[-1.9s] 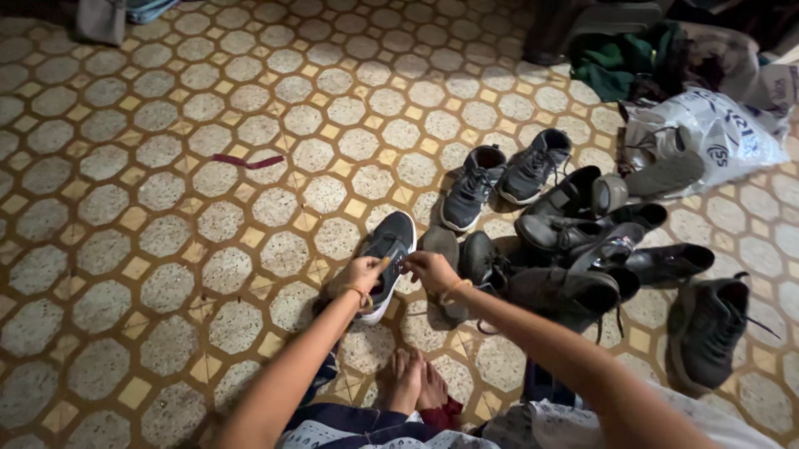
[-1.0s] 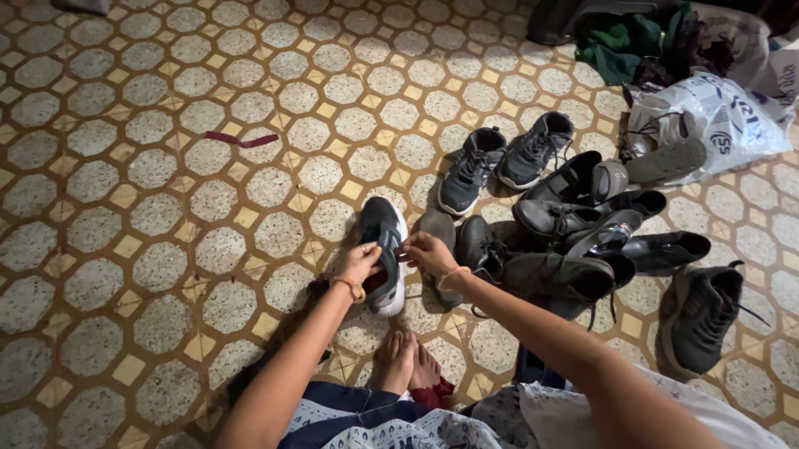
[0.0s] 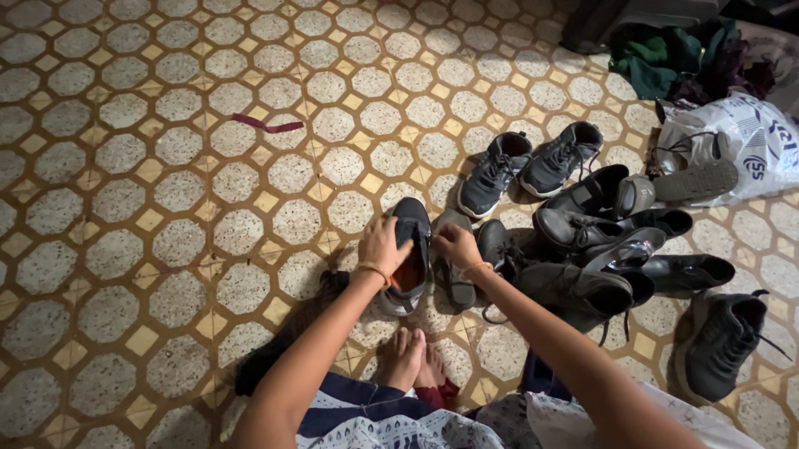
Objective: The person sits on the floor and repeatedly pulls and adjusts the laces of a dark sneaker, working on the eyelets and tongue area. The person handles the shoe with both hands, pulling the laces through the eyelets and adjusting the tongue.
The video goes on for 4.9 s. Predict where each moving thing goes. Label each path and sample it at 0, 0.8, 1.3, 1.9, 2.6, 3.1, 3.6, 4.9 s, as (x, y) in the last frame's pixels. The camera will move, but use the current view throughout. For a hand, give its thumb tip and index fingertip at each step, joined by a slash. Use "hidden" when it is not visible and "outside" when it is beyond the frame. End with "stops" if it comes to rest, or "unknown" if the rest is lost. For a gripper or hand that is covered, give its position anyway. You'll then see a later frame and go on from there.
dark sneaker with white sole and orange insole: (407, 254) (406, 278) (406, 276) (406, 275) (412, 276) (411, 276) (411, 276) (392, 238)
dark shoelace: (431, 242) (405, 247) (401, 247) (402, 248) (408, 254) (407, 250) (354, 219) (478, 163)
left hand: (408, 241)/(393, 218) (399, 250)/(394, 246) (394, 246)/(395, 244) (400, 250)/(396, 244) (406, 260)/(400, 247) (401, 249)/(398, 250) (268, 157)/(273, 160) (354, 253)/(339, 257)
right hand: (434, 238)/(435, 239) (407, 249)/(411, 244) (404, 253)/(407, 249) (403, 253)/(408, 251) (415, 255)/(417, 248) (410, 253)/(414, 246) (411, 253)/(410, 247) (593, 115)/(586, 106)

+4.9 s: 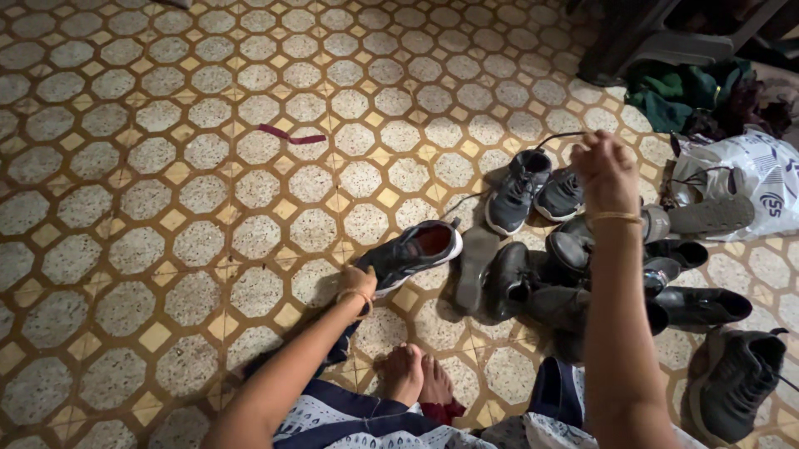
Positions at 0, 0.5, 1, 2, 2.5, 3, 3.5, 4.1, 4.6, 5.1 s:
dark sneaker with white sole and orange insole: (408, 253) (409, 249) (424, 248) (416, 234) (415, 237) (415, 238) (408, 238) (391, 241) (403, 247) (415, 276)
dark shoelace: (499, 185) (545, 215) (398, 310) (424, 309) (418, 315) (422, 311) (358, 235) (390, 315) (419, 259) (421, 276)
left hand: (371, 265)/(355, 269) (439, 297)/(430, 294) (392, 236)/(393, 256) (393, 256)/(394, 257) (399, 255)/(397, 255) (396, 254)/(392, 253) (297, 186)/(299, 196) (361, 255)/(359, 246) (383, 253)/(376, 260) (317, 265)/(315, 276)
right hand: (614, 145)/(607, 137) (675, 124)/(670, 120) (397, 252)/(394, 254) (409, 253)/(410, 252) (413, 259)/(408, 257) (414, 253)/(411, 245) (426, 246)/(420, 240) (376, 277)/(385, 276) (450, 257)/(440, 261) (484, 270)/(487, 280)

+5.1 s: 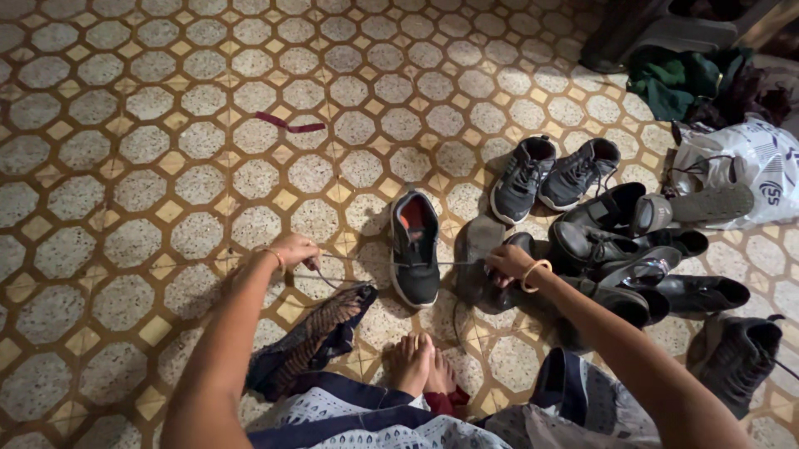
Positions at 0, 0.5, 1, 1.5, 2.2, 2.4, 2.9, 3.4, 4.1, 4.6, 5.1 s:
dark sneaker with white sole and orange insole: (415, 248) (415, 248) (415, 248) (415, 248) (415, 248) (415, 248) (418, 247) (423, 244) (424, 263) stops
dark shoelace: (424, 263) (448, 263) (460, 244) (469, 229) (457, 225) (455, 210) (459, 208) (461, 202) (465, 217) (472, 224) (444, 285)
left hand: (318, 253)/(317, 264) (399, 222)/(396, 236) (449, 199)/(443, 200) (477, 191)/(474, 176) (470, 176)/(466, 153) (437, 228)/(430, 230) (434, 311)/(438, 276) (433, 309)/(437, 276) (466, 193)/(467, 185) (482, 177)/(485, 161) (420, 192)/(413, 197)
right hand: (488, 258)/(491, 268) (494, 248)/(492, 253) (494, 219)/(489, 203) (510, 186)/(504, 172) (467, 188)/(466, 175) (478, 177)/(472, 167) (480, 160)/(469, 152) (487, 148)/(481, 137) (504, 177)/(516, 136) (506, 177)/(512, 168) (442, 231)/(460, 215)

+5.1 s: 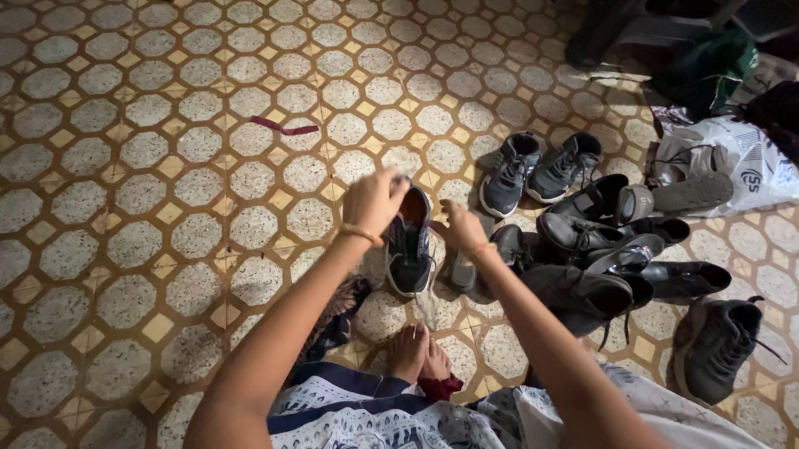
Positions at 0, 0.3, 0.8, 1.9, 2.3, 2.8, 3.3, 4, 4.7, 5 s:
dark sneaker with white sole and orange insole: (408, 242) (410, 236) (409, 238) (417, 239) (414, 237) (416, 234) (411, 236) (416, 236) (420, 234) (421, 232)
dark shoelace: (432, 274) (432, 302) (430, 305) (434, 292) (436, 301) (436, 302) (436, 302) (442, 302) (450, 290) (450, 282)
left hand: (405, 184)/(398, 189) (404, 260)/(388, 252) (393, 250)/(387, 248) (428, 151)/(448, 166) (419, 210)/(421, 211) (413, 238)/(410, 239) (417, 247)/(416, 246) (429, 245)/(425, 243) (438, 236)/(424, 241) (433, 236)/(425, 238)
right hand: (428, 223)/(446, 207) (413, 254)/(429, 234) (411, 254)/(428, 234) (399, 272)/(394, 267) (433, 240)/(419, 228) (415, 250)/(433, 246) (428, 247)/(428, 249) (434, 250)/(435, 249) (451, 235)/(451, 231) (466, 233)/(453, 230)

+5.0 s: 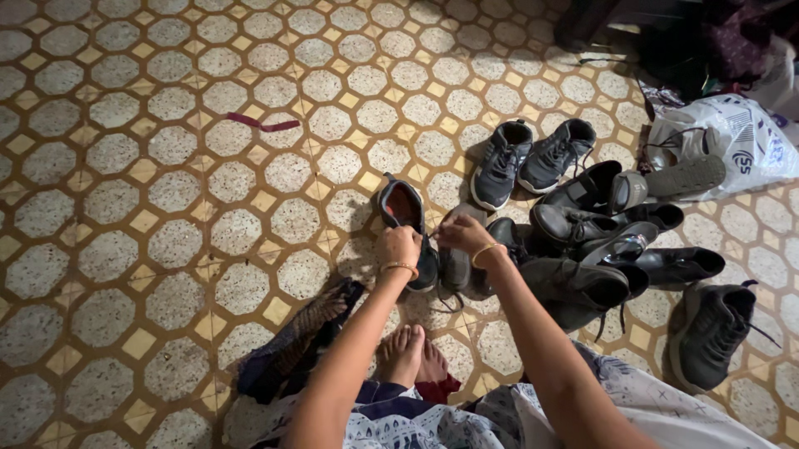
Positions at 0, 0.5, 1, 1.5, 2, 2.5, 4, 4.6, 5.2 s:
dark sneaker with white sole and orange insole: (408, 234) (410, 235) (404, 248) (404, 248) (403, 248) stops
dark shoelace: (441, 281) (442, 279) (447, 243) (440, 288) (441, 292) (441, 293) (423, 254) (423, 290) (413, 277)
left hand: (422, 235)/(414, 237) (428, 221)/(410, 210) (414, 239)/(409, 220) (419, 239)/(408, 229) (414, 240)/(410, 229) (410, 253)/(397, 253) (395, 223)/(389, 225) (390, 247)/(393, 245) (392, 245)/(391, 248)
right hand: (456, 230)/(442, 227) (438, 229)/(438, 227) (546, 190)/(543, 191) (427, 252)/(428, 244) (433, 246)/(435, 241) (432, 272)/(433, 266) (418, 237)/(426, 239) (408, 251)/(409, 249) (403, 258)/(401, 259)

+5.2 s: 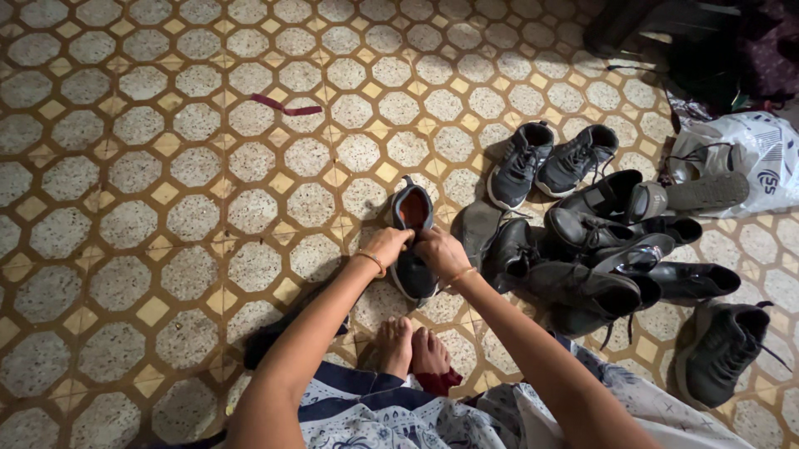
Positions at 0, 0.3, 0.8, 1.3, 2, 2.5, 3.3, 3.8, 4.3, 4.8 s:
dark sneaker with white sole and orange insole: (413, 242) (415, 242) (413, 242) (390, 236) (412, 248) (411, 250) (409, 247) (412, 251) stops
dark shoelace: (427, 272) (426, 271) (420, 263) (380, 243) (397, 264) (329, 230) (335, 256) (413, 262) (443, 232) (447, 213)
left hand: (408, 239)/(406, 242) (407, 240)/(411, 241) (403, 254)/(399, 251) (360, 230)/(355, 231) (388, 243)/(386, 245) (230, 176)/(232, 175) (396, 253)/(389, 257) (397, 258)/(387, 257) (432, 242)/(430, 240) (431, 255)/(424, 244)
right hand: (419, 253)/(416, 253) (418, 254)/(414, 252) (417, 252)/(413, 247) (415, 252)/(424, 236) (400, 286)/(439, 247) (401, 287)/(440, 247) (399, 279)/(431, 244) (435, 280)/(439, 267) (500, 212)/(493, 209) (521, 158)/(511, 160)

